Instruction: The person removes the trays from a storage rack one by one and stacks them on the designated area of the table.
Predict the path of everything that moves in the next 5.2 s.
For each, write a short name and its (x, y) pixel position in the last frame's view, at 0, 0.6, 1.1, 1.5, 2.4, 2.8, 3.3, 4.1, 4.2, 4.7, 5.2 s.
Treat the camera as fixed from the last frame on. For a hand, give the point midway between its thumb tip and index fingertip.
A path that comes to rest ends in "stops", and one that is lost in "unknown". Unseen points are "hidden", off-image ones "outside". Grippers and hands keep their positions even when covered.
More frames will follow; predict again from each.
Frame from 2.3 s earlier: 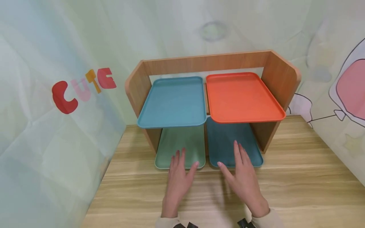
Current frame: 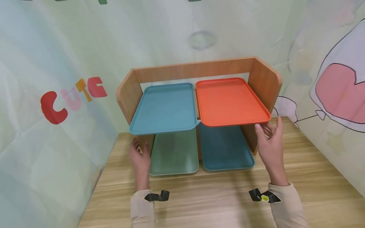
orange plastic tray: (230, 101) (230, 101) (230, 101) (230, 102) (230, 101) (232, 102) (232, 103) (235, 106) stops
right hand: (260, 120) (257, 116) (257, 116) (257, 116) (258, 115) (259, 115) (260, 117) (265, 119) (265, 119) (268, 121) (272, 123)

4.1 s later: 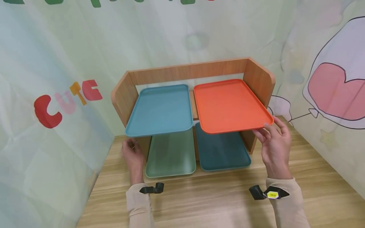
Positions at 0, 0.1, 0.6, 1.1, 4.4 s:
orange plastic tray: (230, 106) (230, 106) (230, 106) (230, 107) (212, 166)
right hand: (259, 118) (259, 119) (263, 120) (266, 122) (258, 139)

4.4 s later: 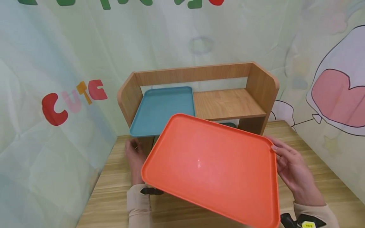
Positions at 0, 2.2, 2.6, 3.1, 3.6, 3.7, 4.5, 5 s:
orange plastic tray: (216, 168) (224, 192) (223, 196) (218, 200) (214, 204) (214, 204) (209, 207) (207, 208)
right hand: (261, 142) (259, 158) (257, 161) (248, 165) (243, 169) (242, 170) (235, 174) (231, 174)

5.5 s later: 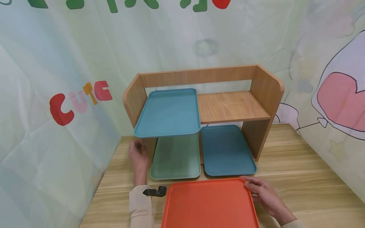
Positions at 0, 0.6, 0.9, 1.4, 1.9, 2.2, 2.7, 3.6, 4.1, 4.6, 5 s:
right hand: (233, 179) (233, 183) (233, 184) (231, 183) (231, 184) (231, 184) (230, 184) (230, 186) (230, 183) (233, 163) (231, 151)

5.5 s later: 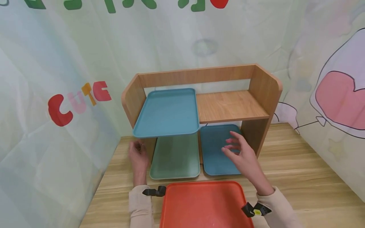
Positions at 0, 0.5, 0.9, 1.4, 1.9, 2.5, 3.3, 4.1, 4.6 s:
light blue plastic tray: (168, 112) (168, 112) (168, 112) (168, 112) (169, 112) (169, 112) (169, 114) (172, 118) (175, 118)
right hand: (218, 140) (209, 134) (202, 130) (194, 126) (190, 124) (189, 123) (192, 125) (199, 128) (205, 129)

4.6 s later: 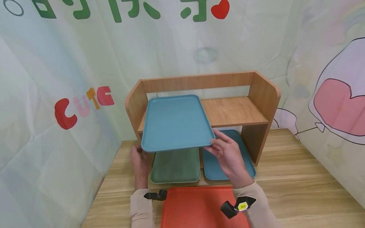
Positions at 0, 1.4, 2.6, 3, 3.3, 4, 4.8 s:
light blue plastic tray: (177, 122) (191, 127) (207, 143) (211, 148) (212, 156) (213, 170) (215, 182)
right hand: (205, 133) (226, 138) (250, 144) (256, 147) (257, 149) (258, 155) (258, 161)

